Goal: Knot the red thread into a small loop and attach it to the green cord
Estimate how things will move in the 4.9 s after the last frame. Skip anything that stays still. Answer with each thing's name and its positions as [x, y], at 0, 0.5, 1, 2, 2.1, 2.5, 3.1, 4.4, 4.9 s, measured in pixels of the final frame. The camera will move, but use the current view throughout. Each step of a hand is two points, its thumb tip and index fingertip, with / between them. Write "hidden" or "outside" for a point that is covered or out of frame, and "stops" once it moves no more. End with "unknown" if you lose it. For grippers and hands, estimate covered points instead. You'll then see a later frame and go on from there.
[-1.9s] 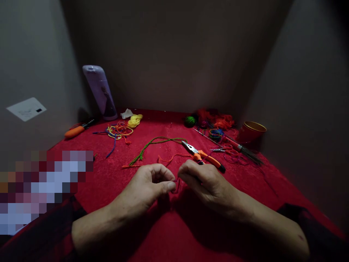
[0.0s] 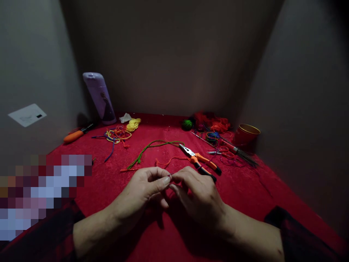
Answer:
dark red thread: [170, 182] [174, 181] [174, 193] [171, 189] [172, 191] [174, 194] [166, 181] [172, 177] [169, 179]
left hand: [174, 178]/[172, 182] [172, 183]/[171, 185] [176, 194]/[172, 194] [172, 188]/[172, 192] [172, 187]/[172, 192] [176, 189]/[175, 194] [169, 170]/[167, 176] [172, 177]/[169, 181] [171, 175]/[169, 180]
right hand: [175, 184]/[170, 182] [207, 162]/[216, 174] unknown

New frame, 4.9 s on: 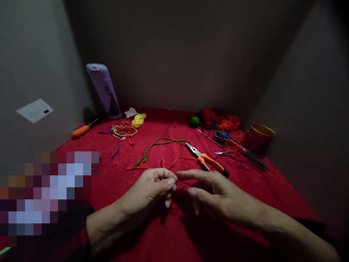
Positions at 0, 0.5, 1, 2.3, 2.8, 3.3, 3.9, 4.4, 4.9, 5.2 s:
dark red thread: [177, 183] [182, 191] [180, 188] [177, 179] [177, 183] [174, 174] [175, 180] [171, 180] [173, 178] [172, 182]
left hand: [179, 180]/[177, 184] [183, 188]/[179, 195] [182, 186]/[178, 185] [176, 173]/[177, 180] [179, 174]/[177, 181] [174, 170]/[171, 178] [174, 173]/[171, 182] [170, 169]/[170, 177] stops
right hand: [186, 188]/[175, 178] [183, 185]/[186, 191] [181, 188]/[185, 191] [185, 187]/[177, 182] [182, 187]/[185, 195] unknown

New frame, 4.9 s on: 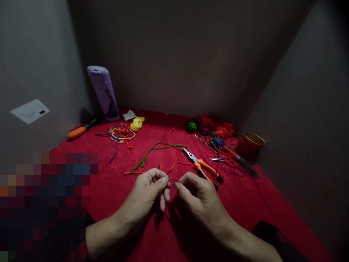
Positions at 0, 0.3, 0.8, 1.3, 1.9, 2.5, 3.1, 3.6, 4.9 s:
dark red thread: [172, 184] [171, 188] [166, 195] [173, 189] [176, 189] [171, 186] [172, 188] [171, 189] [171, 196]
left hand: [170, 176]/[169, 184] [168, 174]/[167, 184] [171, 177]/[168, 183] [175, 180]/[173, 188] [180, 192]/[173, 189] [174, 189]/[168, 184] [173, 189]/[168, 186] [171, 187]/[165, 184] [173, 198]/[169, 192]
right hand: [177, 184]/[179, 195] [177, 193]/[176, 198] [173, 202]/[170, 209] [180, 190]/[175, 192] [181, 189]/[180, 194] [174, 184]/[173, 189] [173, 187]/[176, 193] [173, 188]/[177, 195] [175, 200]/[176, 204]

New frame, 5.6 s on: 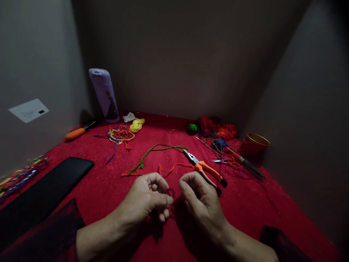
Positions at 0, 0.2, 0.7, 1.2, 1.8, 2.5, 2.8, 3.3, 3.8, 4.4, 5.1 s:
left hand: [174, 199]/[168, 191] [172, 198]/[166, 188] [172, 198]/[166, 188] [171, 195]/[165, 185] [172, 191]/[168, 179] [173, 191]/[166, 176] [169, 197]/[167, 180] [174, 201]/[173, 181] [176, 195]/[168, 175] [173, 199]/[168, 183] [173, 197]/[171, 188]
right hand: [179, 186]/[179, 191] [174, 187]/[174, 193] [173, 191]/[174, 196] [173, 192]/[171, 190] [174, 190]/[178, 198] [174, 194]/[175, 203] [176, 200]/[173, 205] [178, 196]/[176, 202] [181, 185]/[177, 189] [173, 194]/[172, 197] [173, 195]/[178, 198]

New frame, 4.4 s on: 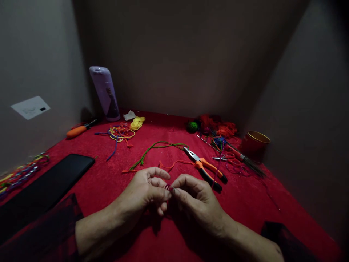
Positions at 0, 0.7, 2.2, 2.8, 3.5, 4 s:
left hand: [173, 194]/[168, 179] [174, 192]/[171, 183] [174, 194]/[169, 175] [170, 199]/[169, 180] [172, 184]/[165, 172] [177, 189]/[172, 182]
right hand: [173, 190]/[172, 192] [173, 191]/[178, 193] [179, 181]/[178, 189] [173, 190]/[173, 194] [172, 193]/[176, 196] [177, 191]/[174, 193]

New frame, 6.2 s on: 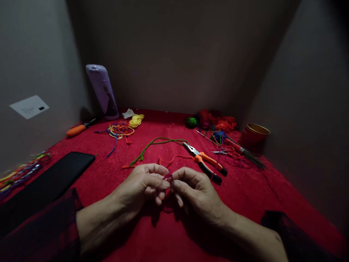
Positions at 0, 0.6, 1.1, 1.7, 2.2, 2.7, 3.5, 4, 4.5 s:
left hand: [169, 186]/[168, 175] [169, 179]/[165, 168] [172, 179]/[168, 172] [175, 181]/[171, 173] [175, 183]/[173, 180] [176, 181]/[169, 173] [168, 185]/[169, 176] [168, 178]/[167, 170] [174, 182]/[169, 171]
right hand: [172, 180]/[171, 184] [172, 184]/[175, 187] [173, 182]/[173, 186] [173, 181]/[174, 187] [174, 182]/[173, 187] [177, 176]/[178, 180] [170, 180]/[170, 184] [172, 180]/[175, 185] [173, 183]/[176, 188]

